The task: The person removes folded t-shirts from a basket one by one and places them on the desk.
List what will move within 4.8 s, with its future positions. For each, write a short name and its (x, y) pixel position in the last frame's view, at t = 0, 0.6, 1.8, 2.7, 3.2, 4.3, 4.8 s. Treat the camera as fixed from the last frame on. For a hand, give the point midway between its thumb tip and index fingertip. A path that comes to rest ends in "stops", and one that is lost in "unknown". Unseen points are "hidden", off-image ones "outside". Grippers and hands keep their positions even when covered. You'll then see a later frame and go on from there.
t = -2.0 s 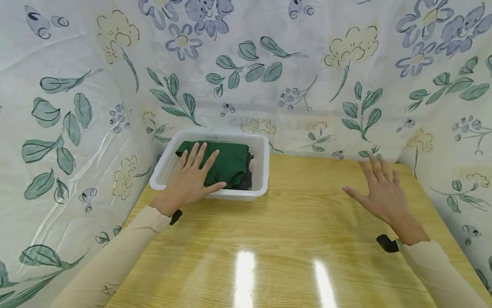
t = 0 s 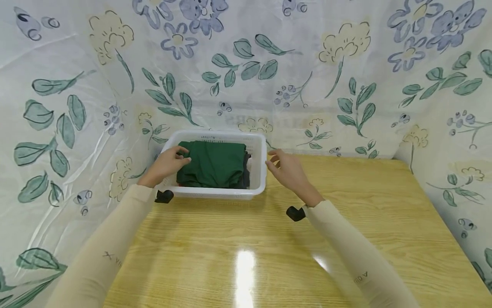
folded green t-shirt: (212, 163) (212, 163) (211, 162) (212, 162) (211, 162) (216, 155) (225, 153)
left hand: (179, 155) (177, 156) (186, 157) (189, 159) (187, 159) (192, 153) (201, 151)
right hand: (255, 158) (225, 159) (213, 160) (214, 160) (214, 159) (226, 151) (237, 149)

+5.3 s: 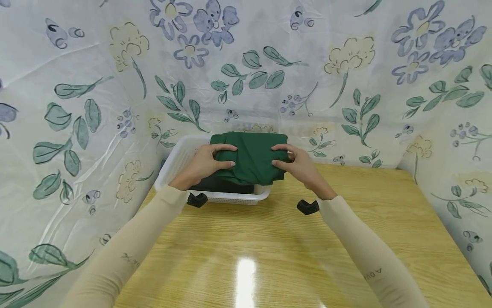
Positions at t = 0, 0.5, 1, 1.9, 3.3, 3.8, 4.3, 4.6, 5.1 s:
folded green t-shirt: (248, 157) (268, 157) (295, 155) (314, 173) (308, 184) stops
left hand: (224, 156) (245, 156) (271, 154) (291, 172) (284, 186) (280, 185) (283, 185) (288, 179) (277, 172)
right hand: (260, 155) (281, 156) (307, 158) (321, 175) (312, 182) (312, 183) (316, 178) (316, 171) (308, 166)

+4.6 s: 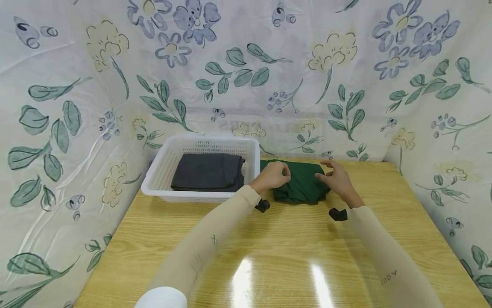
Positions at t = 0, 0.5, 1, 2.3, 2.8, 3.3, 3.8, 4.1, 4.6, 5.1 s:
left hand: (277, 177) (265, 170) (243, 166) (193, 162) (182, 160) (173, 163) (174, 170) (172, 168) (177, 166) (180, 166)
right hand: (304, 168) (296, 162) (282, 158) (239, 157) (223, 162) (216, 167) (214, 171) stops

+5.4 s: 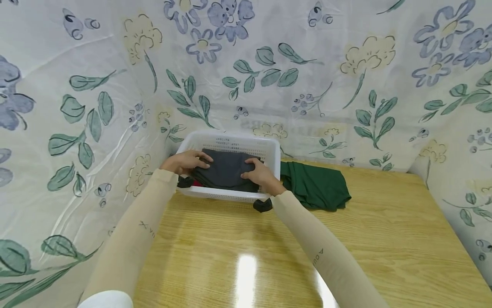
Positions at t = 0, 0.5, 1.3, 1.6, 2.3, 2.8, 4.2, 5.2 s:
folded dark gray t-shirt: (226, 169) (226, 168) (224, 168) (227, 166) (237, 162) (244, 160) (282, 155) (319, 165)
left hand: (200, 163) (198, 162) (196, 162) (196, 160) (204, 156) (211, 156) (247, 149) (281, 158)
right hand: (231, 167) (230, 164) (227, 165) (230, 161) (241, 157) (251, 155) (291, 152) (325, 163)

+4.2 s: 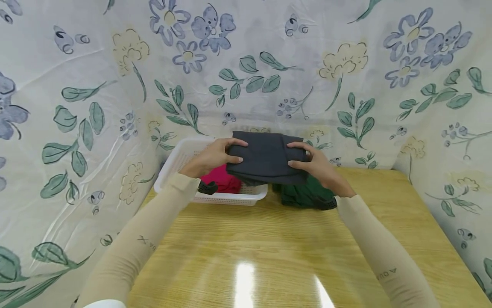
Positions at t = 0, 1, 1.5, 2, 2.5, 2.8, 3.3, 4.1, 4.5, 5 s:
folded dark gray t-shirt: (267, 157) (302, 166) (319, 171) (335, 176) (349, 180) (357, 182) (366, 185) (366, 187) stops
left hand: (234, 153) (266, 160) (285, 164) (300, 170) (315, 175) (323, 178) (328, 181) (329, 185) stops
right hand: (276, 154) (309, 163) (327, 168) (343, 172) (357, 175) (365, 177) (372, 181) (369, 183) (366, 185) (370, 187)

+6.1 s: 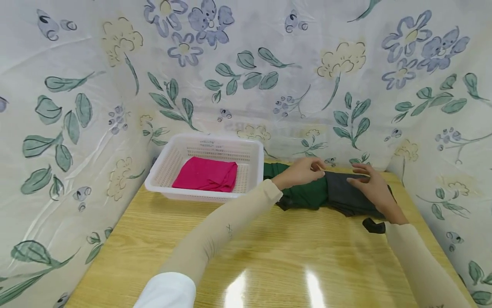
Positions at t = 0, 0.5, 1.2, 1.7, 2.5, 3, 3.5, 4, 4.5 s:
left hand: (312, 171) (285, 166) (257, 160) (235, 157) (200, 149) (185, 149) (179, 154) (183, 162) (184, 167)
right hand: (335, 169) (315, 165) (281, 161) (257, 159) (230, 161) (219, 164) (214, 166) (215, 172) (213, 176)

